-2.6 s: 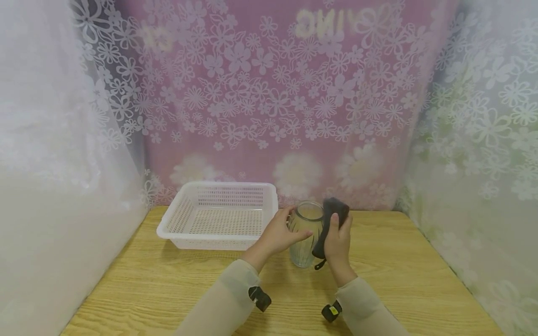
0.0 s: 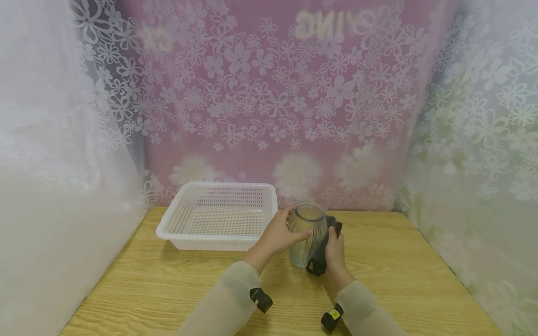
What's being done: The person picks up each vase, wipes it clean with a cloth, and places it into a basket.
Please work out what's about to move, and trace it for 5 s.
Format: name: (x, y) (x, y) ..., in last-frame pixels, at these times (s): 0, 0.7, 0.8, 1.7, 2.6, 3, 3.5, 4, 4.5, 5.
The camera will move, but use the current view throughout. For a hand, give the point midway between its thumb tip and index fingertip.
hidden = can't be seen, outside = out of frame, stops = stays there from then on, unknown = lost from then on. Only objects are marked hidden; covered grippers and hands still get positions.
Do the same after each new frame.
dark gray cloth: (324, 245) (335, 228) (336, 226) (328, 220) (329, 221) (330, 224) (330, 228) (328, 233) (326, 238) (325, 242)
right hand: (339, 226) (350, 213) (349, 212) (336, 208) (341, 209) (342, 210) (345, 212) (343, 216) (342, 221) (340, 223)

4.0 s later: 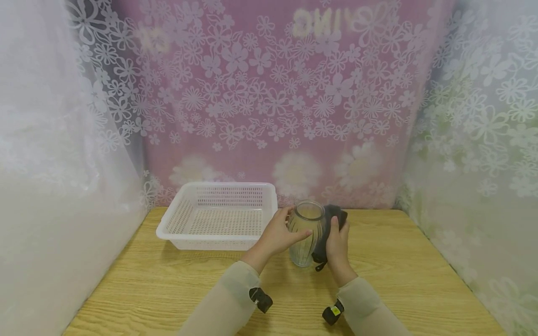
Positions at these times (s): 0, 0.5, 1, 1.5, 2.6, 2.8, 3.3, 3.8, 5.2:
dark gray cloth: (328, 231) (326, 236) (325, 240) (324, 243) (337, 230) (337, 229) (338, 226) (338, 227) (333, 221)
right hand: (343, 214) (342, 219) (340, 222) (339, 223) (354, 214) (355, 214) (353, 212) (350, 214) (345, 208)

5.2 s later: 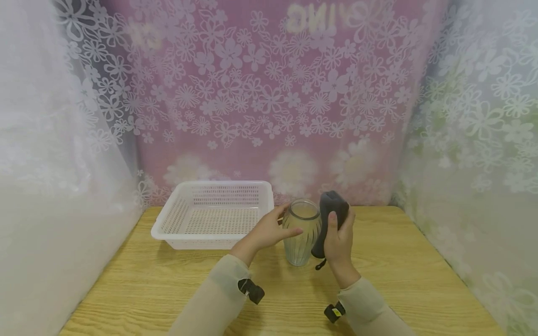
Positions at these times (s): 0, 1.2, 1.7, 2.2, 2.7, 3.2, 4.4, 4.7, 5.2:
dark gray cloth: (330, 219) (323, 217) (323, 218) (324, 221) (324, 225) (323, 234) (318, 245) (318, 245) (322, 239)
right hand: (341, 206) (331, 205) (333, 204) (335, 204) (339, 208) (335, 214) (326, 220) (326, 221) (335, 219)

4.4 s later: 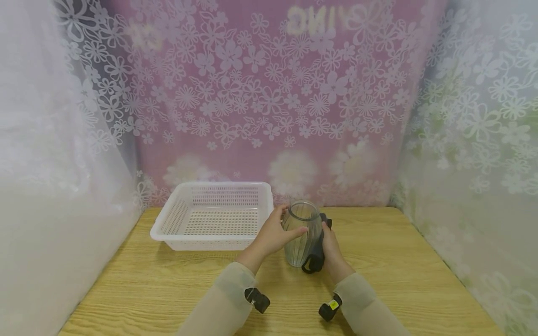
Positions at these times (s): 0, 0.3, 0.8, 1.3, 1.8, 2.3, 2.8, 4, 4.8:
dark gray cloth: (317, 245) (317, 246) (321, 240) (331, 228) (335, 221) (334, 217) (324, 217) (323, 220) (323, 225)
right hand: (325, 221) (325, 222) (334, 220) (348, 209) (349, 204) (346, 202) (333, 203) (335, 205) (338, 208)

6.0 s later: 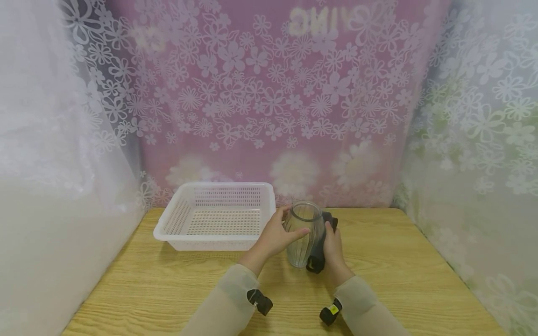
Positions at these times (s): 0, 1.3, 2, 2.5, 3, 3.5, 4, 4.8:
dark gray cloth: (321, 241) (319, 245) (321, 242) (333, 227) (336, 218) (327, 217) stops
right hand: (334, 221) (333, 224) (335, 222) (350, 209) (350, 201) (338, 203) stops

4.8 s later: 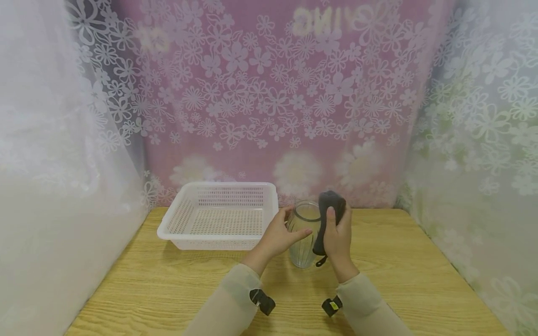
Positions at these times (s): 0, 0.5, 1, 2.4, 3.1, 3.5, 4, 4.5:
dark gray cloth: (328, 218) (329, 221) hidden (325, 241) (323, 242) (326, 240) (335, 230) (338, 221)

